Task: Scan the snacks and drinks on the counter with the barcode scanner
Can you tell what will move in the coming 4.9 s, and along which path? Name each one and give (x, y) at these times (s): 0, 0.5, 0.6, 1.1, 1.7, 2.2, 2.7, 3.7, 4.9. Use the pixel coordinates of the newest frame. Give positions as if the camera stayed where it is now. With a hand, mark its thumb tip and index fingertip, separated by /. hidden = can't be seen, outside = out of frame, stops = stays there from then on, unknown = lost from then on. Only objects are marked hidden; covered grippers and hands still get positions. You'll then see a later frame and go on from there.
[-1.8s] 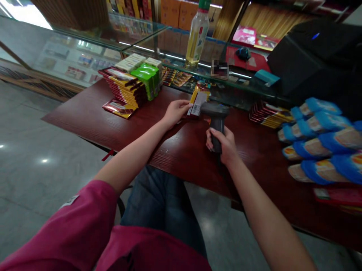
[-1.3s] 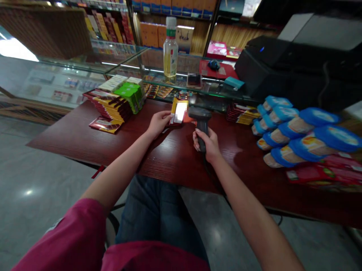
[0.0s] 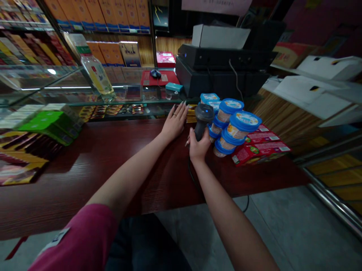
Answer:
black handheld barcode scanner: (202, 122) (171, 137) (153, 143) (96, 165) (127, 145) (158, 133) (154, 134) (200, 120) (141, 144)
yellow and maroon snack packet: (17, 174) (17, 174) (17, 174) (45, 183) (105, 152) (144, 120) (159, 115) (189, 105) (187, 106)
left hand: (183, 122)/(189, 107) (82, 157)/(90, 138) (42, 170)/(50, 149) (30, 194)/(45, 178) (94, 164)/(103, 152) (139, 125)/(142, 121) unknown
right hand: (191, 128)/(197, 123) (165, 142)/(165, 139) (148, 150)/(149, 148) (85, 175)/(98, 169) (123, 147)/(122, 148) (154, 138)/(154, 138) (146, 142)/(150, 140) (187, 124)/(193, 124) (136, 151)/(136, 146)

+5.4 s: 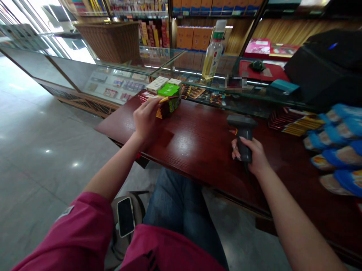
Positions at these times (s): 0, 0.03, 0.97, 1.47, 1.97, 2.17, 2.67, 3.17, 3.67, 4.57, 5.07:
black handheld barcode scanner: (244, 132) (245, 132) (246, 132) (304, 140) (305, 144) (304, 143) (243, 129) (203, 125) (234, 125) (258, 124) (360, 148)
yellow and maroon snack packet: (157, 99) (165, 101) (219, 114) (273, 104) (302, 112) stops
yellow and maroon snack packet: hidden hidden (155, 96) (155, 96) (155, 96) (155, 96) (155, 96) (157, 101) (201, 106) (226, 108) (272, 141)
left hand: (160, 103)/(161, 99) (164, 103)/(166, 99) (215, 114)/(215, 111) (270, 109)/(281, 100) (306, 116)/(309, 115) (284, 117)/(312, 105) (150, 108)/(148, 87) (148, 105)/(153, 99) (198, 110)/(198, 109) (222, 114)/(223, 110) (261, 145)/(267, 142)
right hand: (239, 138)/(234, 135) (239, 138)/(234, 134) (238, 138)/(234, 134) (293, 136)/(291, 139) (293, 139)/(290, 141) (300, 137)/(295, 138) (233, 135)/(233, 131) (197, 132)/(196, 127) (226, 135)/(229, 127) (248, 133)/(248, 132) (324, 150)/(330, 153)

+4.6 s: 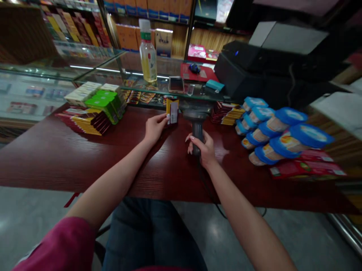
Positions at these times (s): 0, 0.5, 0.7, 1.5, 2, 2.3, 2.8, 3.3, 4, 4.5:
black handheld barcode scanner: (197, 125) (261, 132) (262, 130) (200, 135) (141, 132) (147, 132) (169, 126) (170, 126) (260, 132) (241, 127)
yellow and maroon snack packet: (172, 111) (215, 135) (227, 131) (224, 130) (224, 130) (224, 130) (224, 130) (224, 130) hidden hidden
yellow and maroon snack packet: (78, 114) (78, 114) (78, 114) (78, 114) (90, 116) (109, 119) (158, 108) (186, 117) (226, 132) (223, 130)
left hand: (169, 118)/(170, 114) (208, 141)/(212, 137) (221, 138)/(223, 130) (144, 130)/(155, 119) (77, 125)/(81, 110) (95, 128)/(102, 118) (154, 115)/(156, 112) unknown
right hand: (189, 135)/(192, 134) (244, 138)/(248, 139) (243, 137)/(247, 137) (195, 145)/(195, 138) (140, 144)/(141, 140) (145, 149)/(145, 139) (168, 140)/(166, 133) (168, 139)/(166, 132) (238, 141)/(257, 131) (225, 142)/(241, 130)

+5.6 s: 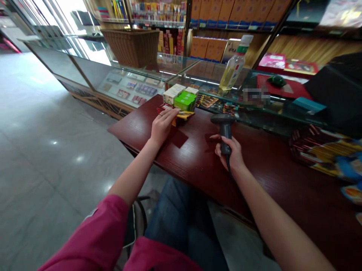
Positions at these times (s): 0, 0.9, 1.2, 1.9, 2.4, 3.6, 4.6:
black handheld barcode scanner: (225, 129) (236, 134) (245, 135) outside (360, 173) (229, 139) (345, 168)
yellow and maroon snack packet: (182, 114) (209, 117) (210, 116) (317, 162) (319, 157) hidden hidden
yellow and maroon snack packet: hidden (171, 110) (171, 110) (171, 110) (171, 110) (210, 117) (277, 143)
left hand: (174, 117)/(180, 112) (206, 118)/(208, 116) (207, 119)/(207, 115) (309, 165)/(313, 162) (287, 157)/(307, 150) (205, 119)/(205, 117) (266, 144)/(274, 140)
right hand: (222, 137)/(220, 138) (234, 145)/(229, 138) (244, 145)/(238, 144) (356, 183)/outside (339, 182)/(335, 178) (227, 153)/(226, 147) (314, 177)/(333, 169)

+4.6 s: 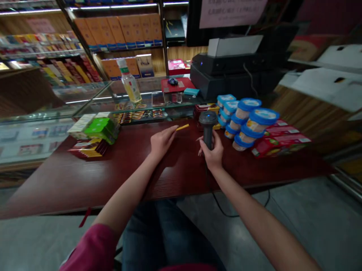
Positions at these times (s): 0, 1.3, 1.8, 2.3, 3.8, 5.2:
black handheld barcode scanner: (208, 126) (131, 145) (134, 144) (136, 149) (218, 127) (125, 154)
yellow and maroon snack packet: (88, 145) (93, 144) (111, 135) hidden (207, 124) hidden
yellow and maroon snack packet: hidden hidden hidden (89, 147) (89, 147) (114, 143)
left hand: (174, 133)/(178, 127) (86, 153)/(86, 138) (94, 146)/(95, 141) unknown
right hand: (199, 140)/(207, 129) (130, 152)/(131, 148) (134, 155)/(134, 151) (135, 161)/(138, 156) (208, 140)/(216, 129) (127, 167)/(127, 163)

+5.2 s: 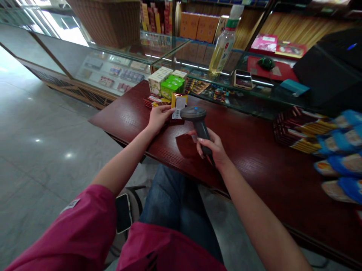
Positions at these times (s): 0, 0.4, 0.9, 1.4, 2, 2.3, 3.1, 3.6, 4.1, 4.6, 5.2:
black handheld barcode scanner: (199, 124) (204, 125) (335, 154) (339, 154) (242, 121) (213, 119) (258, 133) (268, 135) (360, 163) (352, 160) (235, 124)
yellow and maroon snack packet: (179, 106) (180, 107) (279, 123) (299, 134) hidden hidden hidden hidden hidden hidden hidden
yellow and maroon snack packet: (157, 101) (157, 101) (157, 101) (157, 101) (157, 101) (160, 102) (231, 107) (239, 114) (306, 133) (310, 133) (310, 133)
left hand: (176, 109)/(176, 107) (177, 110)/(178, 108) (266, 126)/(276, 121) (294, 144)/(302, 135) (159, 105)/(166, 96) (152, 107)/(158, 101) (225, 111)/(226, 110) (231, 117)/(232, 115) (287, 132)/(297, 129) (274, 139)/(294, 127) (154, 108)/(161, 98)
right hand: (197, 138)/(194, 133) (203, 137)/(200, 133) (303, 160)/(319, 155) (311, 163)/(324, 154) (233, 130)/(231, 128) (212, 125)/(208, 125) (254, 144)/(247, 138) (265, 143)/(256, 139) (329, 171)/(338, 163) (320, 169)/(337, 160) (227, 144)/(227, 129)

